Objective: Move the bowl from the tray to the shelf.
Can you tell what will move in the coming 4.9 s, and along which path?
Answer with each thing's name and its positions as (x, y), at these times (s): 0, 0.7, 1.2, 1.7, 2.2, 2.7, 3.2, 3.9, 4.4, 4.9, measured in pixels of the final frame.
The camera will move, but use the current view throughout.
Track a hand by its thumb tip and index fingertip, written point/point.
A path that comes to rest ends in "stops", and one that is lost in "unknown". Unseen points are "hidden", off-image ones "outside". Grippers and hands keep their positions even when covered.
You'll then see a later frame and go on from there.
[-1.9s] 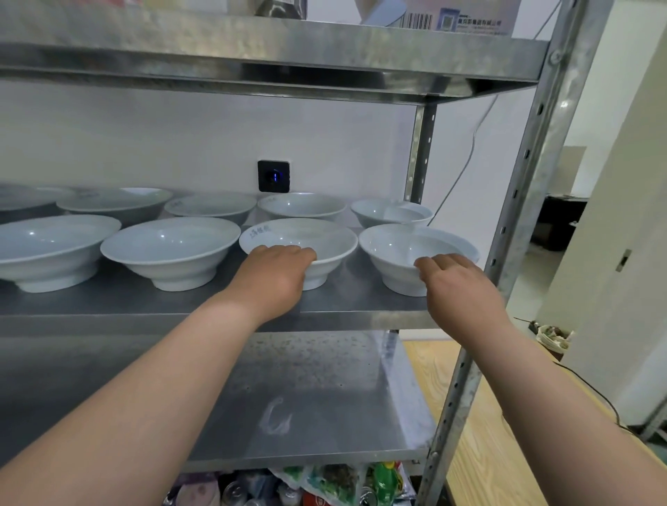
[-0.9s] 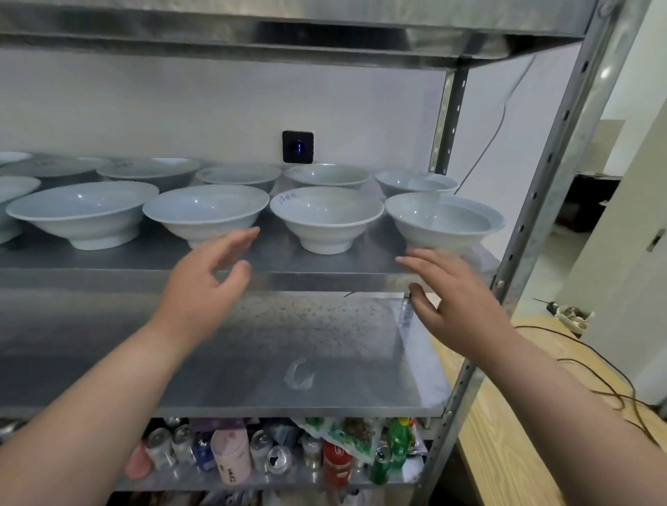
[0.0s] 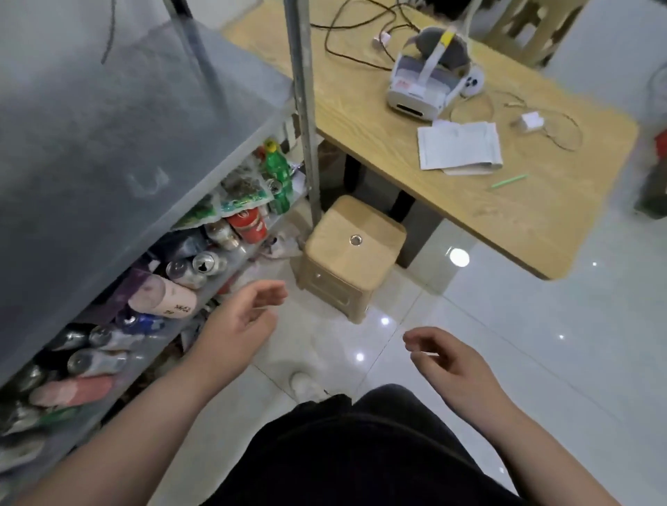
left hand: (277, 310)/(285, 288) (433, 452)/(462, 447) outside outside outside outside outside unknown
right hand: (415, 355)/(404, 342) outside outside outside outside unknown

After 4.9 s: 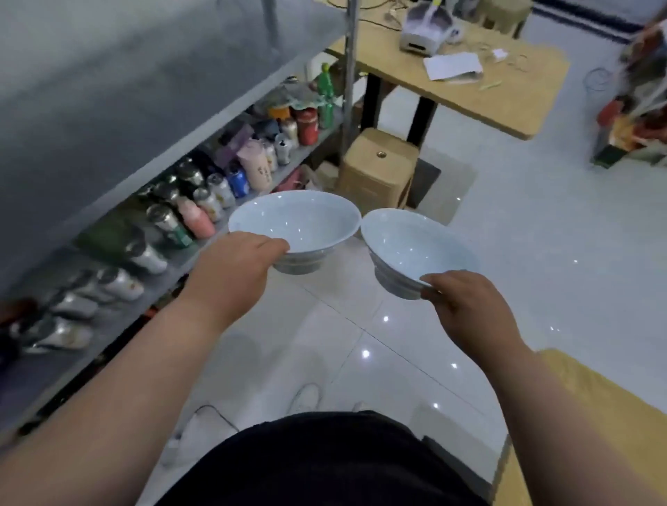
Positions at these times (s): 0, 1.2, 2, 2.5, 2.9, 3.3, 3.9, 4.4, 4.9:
white ceramic bowl: (296, 226) outside outside outside outside outside outside outside outside
white ceramic bowl: (417, 251) outside outside outside outside outside outside stops
left hand: (253, 273)/(274, 257) outside outside outside outside outside outside outside outside
right hand: (432, 294)/(425, 291) outside outside outside outside outside outside outside outside

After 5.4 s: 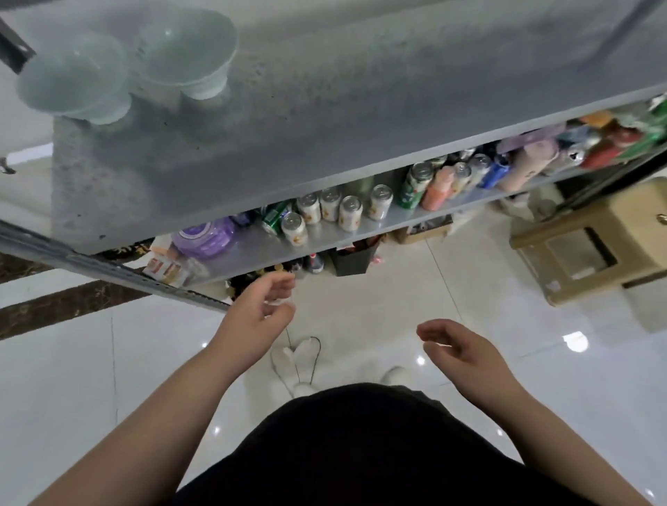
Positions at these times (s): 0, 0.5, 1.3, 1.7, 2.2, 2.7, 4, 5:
left hand: (291, 305)/(298, 278) (483, 303)/(493, 283) outside outside outside outside outside outside
right hand: (427, 346)/(417, 332) (642, 384)/(644, 367) outside outside outside outside unknown

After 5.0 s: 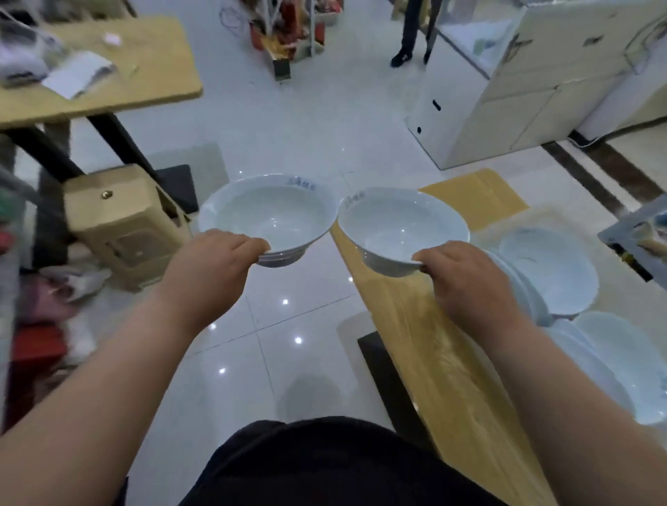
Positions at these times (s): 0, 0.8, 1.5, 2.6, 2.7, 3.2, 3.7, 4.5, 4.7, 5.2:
white bowl with blue lettering: (269, 217) outside hidden outside outside outside hidden hidden hidden hidden
white bowl with blue lettering: (402, 228) (5, 328) outside outside outside outside outside outside stops
left hand: (232, 259)/(256, 253) outside outside outside outside outside outside outside outside outside
right hand: (438, 274)/(422, 262) (77, 308)/(47, 327) outside outside outside outside outside outside outside outside

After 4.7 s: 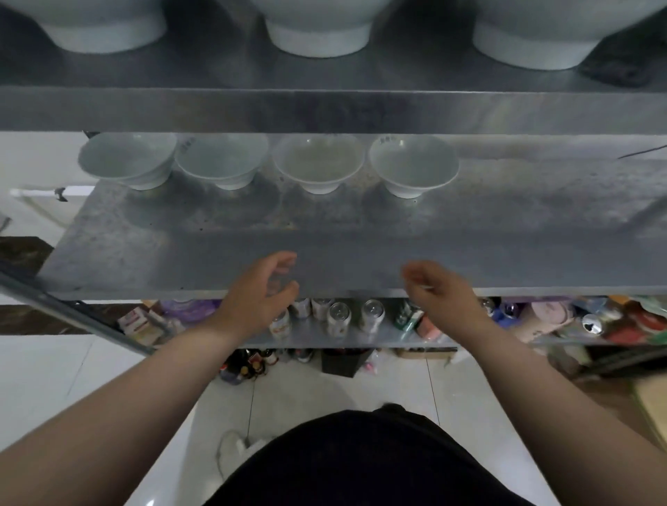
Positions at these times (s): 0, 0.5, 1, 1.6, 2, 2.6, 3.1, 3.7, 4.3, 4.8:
left hand: (297, 283)/(295, 256) (286, 444)/(306, 408) outside/(497, 492) outside unknown
right hand: (408, 287)/(402, 273) outside/(435, 503) outside outside unknown

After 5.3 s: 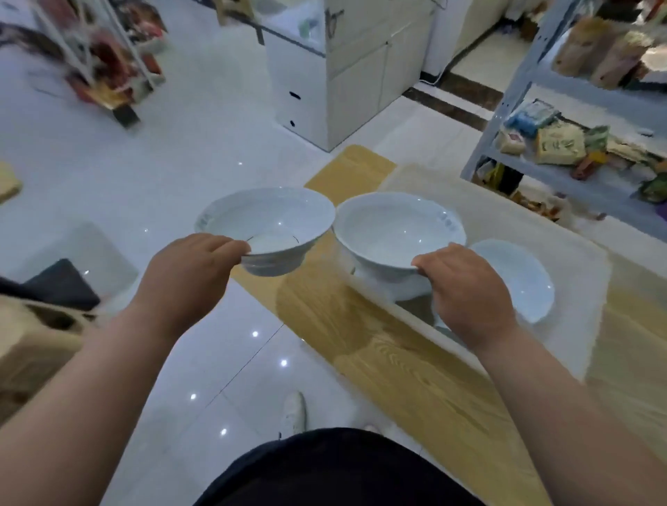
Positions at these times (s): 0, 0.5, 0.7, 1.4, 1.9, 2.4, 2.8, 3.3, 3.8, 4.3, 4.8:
white bowl with inner ring: (267, 226) outside outside hidden hidden hidden hidden hidden hidden hidden hidden
white bowl with blue lettering: (399, 238) (168, 342) (42, 409) outside outside outside outside outside outside outside hidden
left hand: (211, 265)/(237, 257) outside outside outside outside outside outside outside outside unknown
right hand: (437, 270)/(421, 263) (235, 332)/(208, 342) (128, 373)/(92, 395) outside outside outside outside outside outside outside outside

